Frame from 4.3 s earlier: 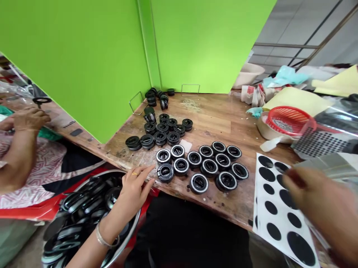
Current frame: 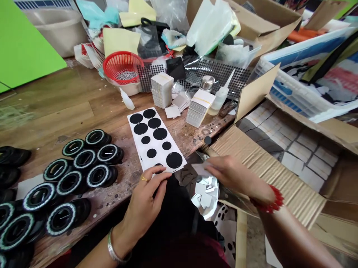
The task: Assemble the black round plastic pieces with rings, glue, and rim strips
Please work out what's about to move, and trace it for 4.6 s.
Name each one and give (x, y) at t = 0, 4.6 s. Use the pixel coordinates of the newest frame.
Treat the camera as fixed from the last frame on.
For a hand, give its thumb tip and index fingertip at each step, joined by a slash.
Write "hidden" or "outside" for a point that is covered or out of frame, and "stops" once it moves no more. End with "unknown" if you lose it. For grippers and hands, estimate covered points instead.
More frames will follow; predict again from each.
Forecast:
left hand: (164, 181)/(172, 175) outside

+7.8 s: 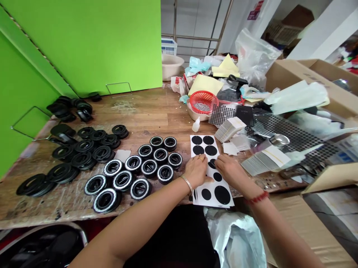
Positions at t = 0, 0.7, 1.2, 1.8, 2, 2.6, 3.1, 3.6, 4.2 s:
black round plastic piece: (165, 173) (166, 173) (169, 190) (169, 191) (170, 190) (170, 190) (171, 190) stops
black ring sticker: (213, 164) (192, 175) (178, 187) (170, 189) (171, 189) (171, 188) (172, 189) stops
left hand: (212, 181)/(208, 161) (166, 184)/(165, 178) (163, 204)/(165, 192) (162, 190)/(162, 196) (162, 189)/(163, 196) (162, 191)/(164, 195) (162, 190)/(163, 196) (165, 190)/(163, 196) (166, 190)/(162, 194)
right hand: (218, 164)/(219, 170) (198, 176)/(202, 179) (182, 183)/(183, 182) (172, 186)/(175, 184) (173, 186)/(175, 185) (173, 185)/(175, 185) (174, 185)/(174, 184) (175, 185)/(181, 189) (176, 185)/(177, 182)

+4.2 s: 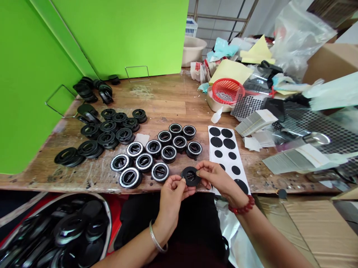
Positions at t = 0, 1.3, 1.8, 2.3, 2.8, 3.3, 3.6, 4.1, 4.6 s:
black round plastic piece: (191, 177) hidden (84, 169) stops
black round plastic piece: (160, 172) (160, 172) (160, 172) (160, 172) (162, 173) (176, 178) stops
black ring sticker: (191, 176) hidden (83, 168) stops
black ring sticker: (241, 186) (241, 186) (241, 188) (254, 208) (197, 177) (175, 178) stops
right hand: (197, 172)/(197, 170) (244, 179)/(243, 180) (242, 180)/(243, 182) (263, 214)/(264, 216) (205, 175)/(209, 180) (183, 175)/(188, 180) stops

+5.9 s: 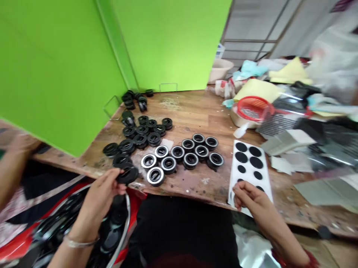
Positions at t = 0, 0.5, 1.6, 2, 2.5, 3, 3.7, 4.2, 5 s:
black round plastic piece: (128, 176) (134, 169) stops
black round plastic piece: (156, 176) (156, 176) (156, 176) (156, 176) (157, 176) (193, 184) stops
black ring sticker: (128, 175) (133, 168) stops
black ring sticker: (241, 157) (241, 157) (256, 172) (257, 187) (212, 181) (207, 183) (193, 182) stops
left hand: (125, 168)/(123, 172) (166, 180)/(158, 179) (241, 170)/(247, 139) (184, 164)/(184, 160) (153, 184)/(156, 184) (190, 194)/(190, 184) (188, 177)/(185, 185) (188, 178)/(185, 184) (190, 178)/(187, 177)
right hand: (232, 186)/(233, 196) (258, 175)/(259, 178) (263, 175)/(262, 179) (264, 193)/(267, 197) (222, 182)/(223, 188) (212, 180)/(212, 183) (198, 180)/(201, 186) (198, 180)/(204, 187) (200, 181)/(205, 186)

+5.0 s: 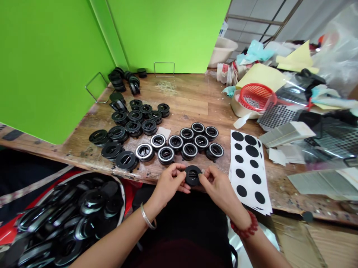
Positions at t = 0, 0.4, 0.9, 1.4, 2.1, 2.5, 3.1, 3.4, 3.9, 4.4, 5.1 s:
black round plastic piece: (192, 176) (194, 177) (121, 152) (116, 149) stops
black round plastic piece: (215, 151) (215, 151) (215, 151) (215, 151) (215, 151) (215, 151) (219, 154) (221, 156) (205, 174) stops
black ring sticker: (192, 175) (194, 176) (121, 151) (116, 148) stops
black ring sticker: (252, 150) (252, 150) (252, 150) (252, 150) (251, 152) (252, 152) (290, 181) (262, 170) (214, 175) (206, 173) (205, 172)
left hand: (190, 172)/(186, 169) (197, 167)/(193, 168) (122, 148)/(115, 148) (196, 170)/(192, 164) (250, 174)/(247, 146) (251, 174)/(247, 145) (228, 165)/(241, 151) (218, 166)/(219, 153) (198, 178)/(193, 167) (200, 169)/(196, 171) (199, 169)/(197, 168)
right hand: (201, 174)/(205, 179) (190, 163)/(198, 172) (224, 177)/(223, 185) (259, 153)/(257, 155) (252, 147)/(252, 149) (256, 148)/(256, 149) (304, 187)/(300, 187) (279, 175)/(269, 179) (222, 176)/(219, 177) (213, 173)/(212, 175) (212, 170)/(211, 172)

